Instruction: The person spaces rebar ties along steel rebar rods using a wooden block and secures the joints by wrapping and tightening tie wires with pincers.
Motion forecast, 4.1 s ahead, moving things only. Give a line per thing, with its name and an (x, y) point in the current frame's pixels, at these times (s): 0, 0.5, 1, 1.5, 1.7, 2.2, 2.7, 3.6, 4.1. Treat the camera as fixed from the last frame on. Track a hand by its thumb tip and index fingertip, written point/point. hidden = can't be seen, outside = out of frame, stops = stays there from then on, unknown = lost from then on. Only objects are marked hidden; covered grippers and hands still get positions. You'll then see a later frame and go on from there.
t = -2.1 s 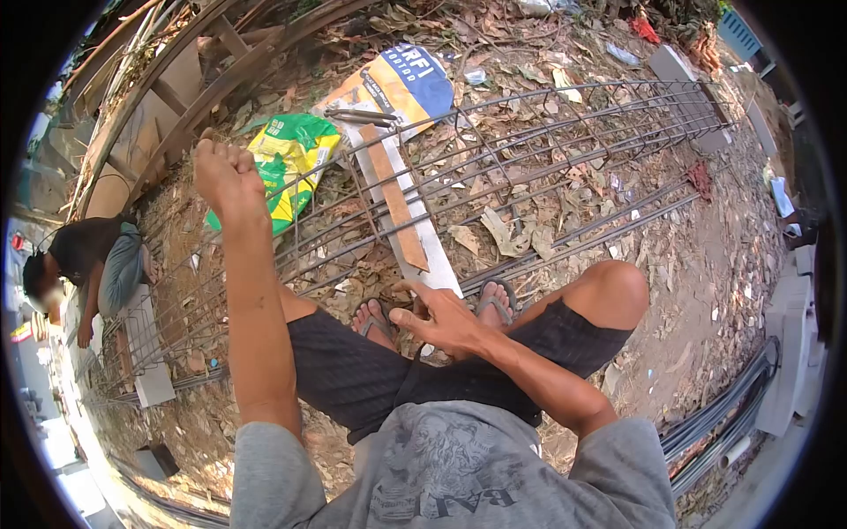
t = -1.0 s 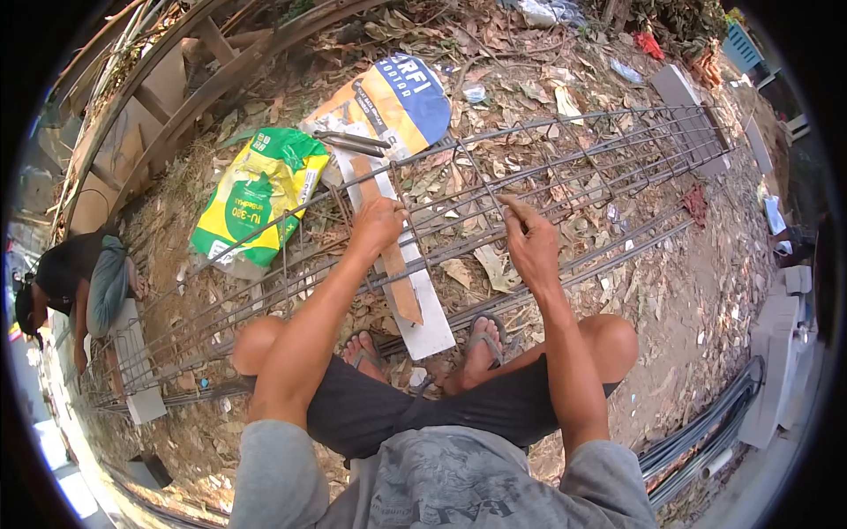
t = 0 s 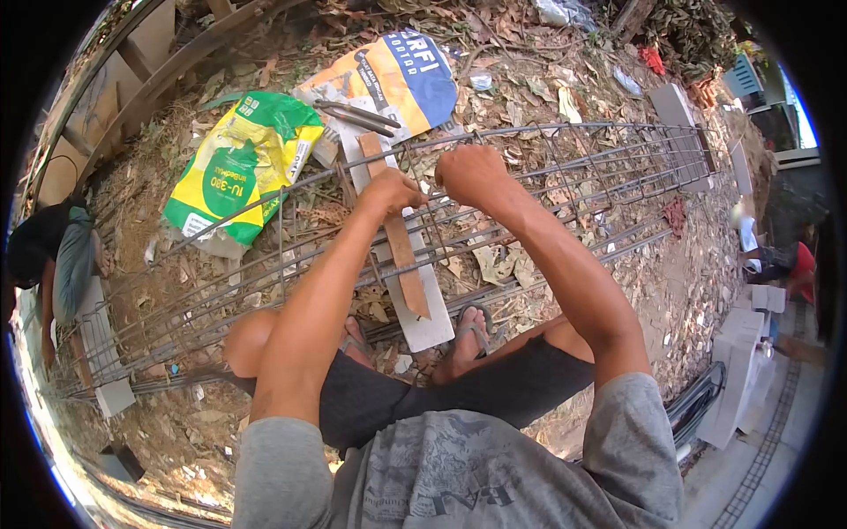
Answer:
thin tie wire: (431, 193) (423, 192) (425, 198) (423, 193) (421, 193) (420, 199) (429, 197) (423, 210) (417, 208)
right hand: (452, 178)/(447, 177) (427, 182)/(429, 173) (437, 210)/(441, 207) (436, 205)/(442, 205) (419, 205)/(443, 201) (430, 197)/(442, 192) (441, 198)/(446, 201) (427, 236)/(428, 236) (418, 251)/(424, 258)

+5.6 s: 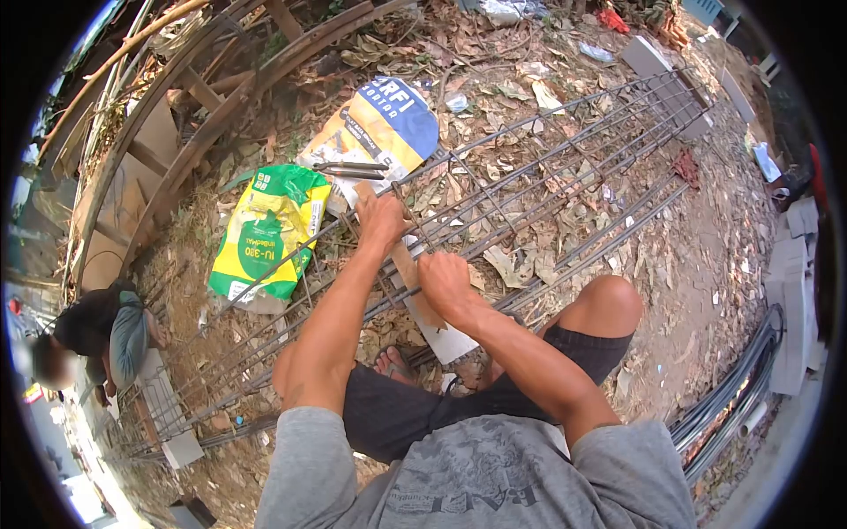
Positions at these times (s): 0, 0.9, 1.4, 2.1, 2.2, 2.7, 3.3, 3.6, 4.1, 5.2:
thin tie wire: (412, 238) (409, 224) hidden hidden hidden hidden (416, 224) (414, 223) (447, 223) hidden
left hand: (406, 225)/(405, 216) (408, 201)/(408, 187) (391, 175)/(394, 175) (389, 157)/(388, 167) (411, 167)/(406, 176) (389, 215)/(387, 217) (418, 233)/(412, 229) stops
right hand: (429, 269)/(429, 271) (411, 255)/(412, 254) (379, 202)/(382, 205) (381, 195)/(375, 184) (378, 204)/(372, 193) (415, 199)/(408, 197) (428, 220)/(422, 220) (427, 220)/(426, 221) (509, 213)/(496, 207) (346, 176)/(358, 153)

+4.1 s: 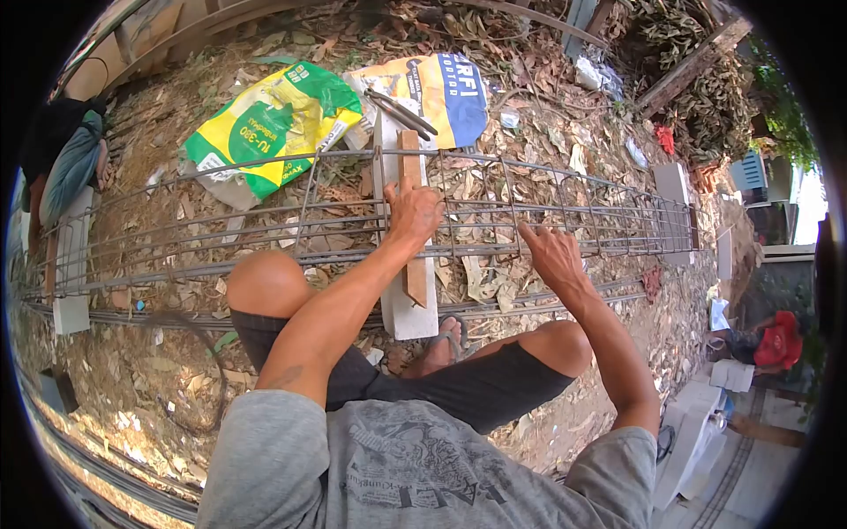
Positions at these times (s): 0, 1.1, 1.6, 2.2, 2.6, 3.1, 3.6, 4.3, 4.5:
steel pincers: (401, 114) (398, 113) (412, 89) (491, 187) (483, 193) stops
thin tie wire: (476, 214) hidden hidden (445, 197) stops
right hand: (536, 238)/(527, 227) (398, 118)/(419, 106) (420, 101)/(437, 103) (530, 187)/(492, 170) (514, 183)/(488, 176) (503, 222)/(511, 208) (504, 204)/(501, 171) (498, 223)/(504, 220) (513, 204)/(500, 168)

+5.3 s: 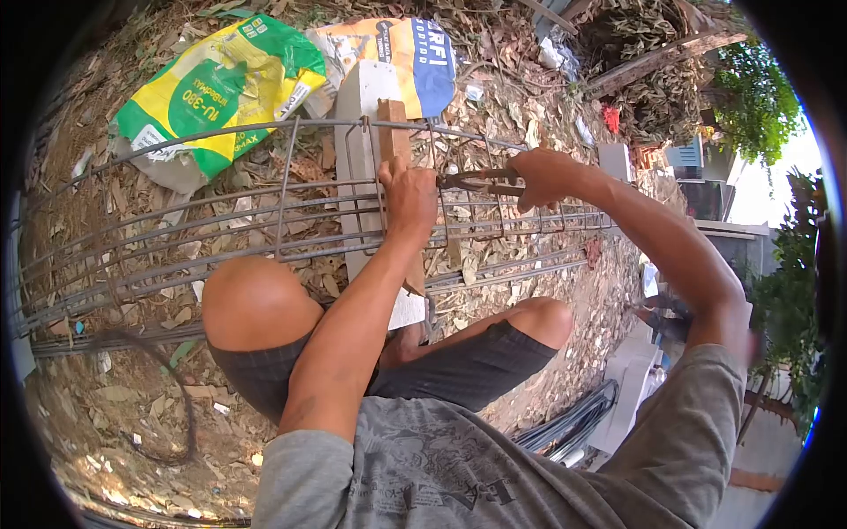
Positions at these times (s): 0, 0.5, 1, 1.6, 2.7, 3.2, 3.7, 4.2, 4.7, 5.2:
steel pincers: (490, 181) (484, 172) (486, 168) (491, 182) (486, 175) (518, 221) (501, 238) (512, 241) hidden hidden
left hand: (423, 181)/(430, 184) (424, 181)/(427, 187) (423, 182)/(427, 188) (423, 181)/(425, 187) (425, 182)/(427, 188) (492, 239)/(515, 192) (513, 183)/(515, 185) (518, 195)/(525, 196) unknown
right hand: (522, 211)/(520, 188) (513, 185)/(525, 167) (518, 160)/(505, 140) (515, 204)/(525, 196) (517, 189)/(529, 177) (527, 236)/(528, 249) (543, 262)/(536, 237) (512, 278)/(513, 252) unknown

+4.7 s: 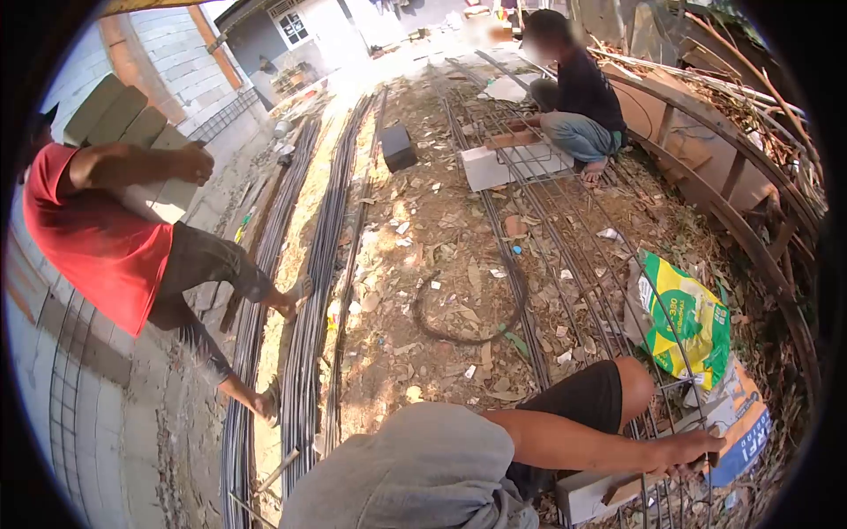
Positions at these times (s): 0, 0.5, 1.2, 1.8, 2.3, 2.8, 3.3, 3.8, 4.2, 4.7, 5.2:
thin tie wire: hidden hidden hidden outside outside (627, 527) (629, 503) (622, 502) (619, 506) (649, 522) (640, 522)

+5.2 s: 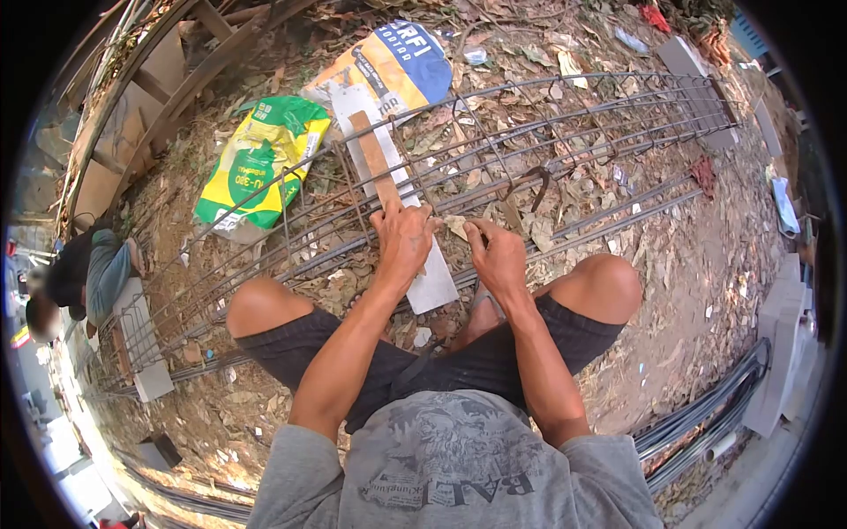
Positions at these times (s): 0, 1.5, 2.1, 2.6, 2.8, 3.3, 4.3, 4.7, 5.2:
thin tie wire: (451, 221) (420, 203) (437, 218) (439, 215) (437, 216) (445, 228) (435, 223) stops
right hand: (470, 227)/(471, 222) (427, 200)/(429, 195) (442, 221)/(442, 236) (444, 224)/(451, 224) (446, 228)/(450, 225) (465, 252)/(457, 238) (441, 242)/(433, 221) (457, 272)/(447, 237) (435, 235)/(428, 232)

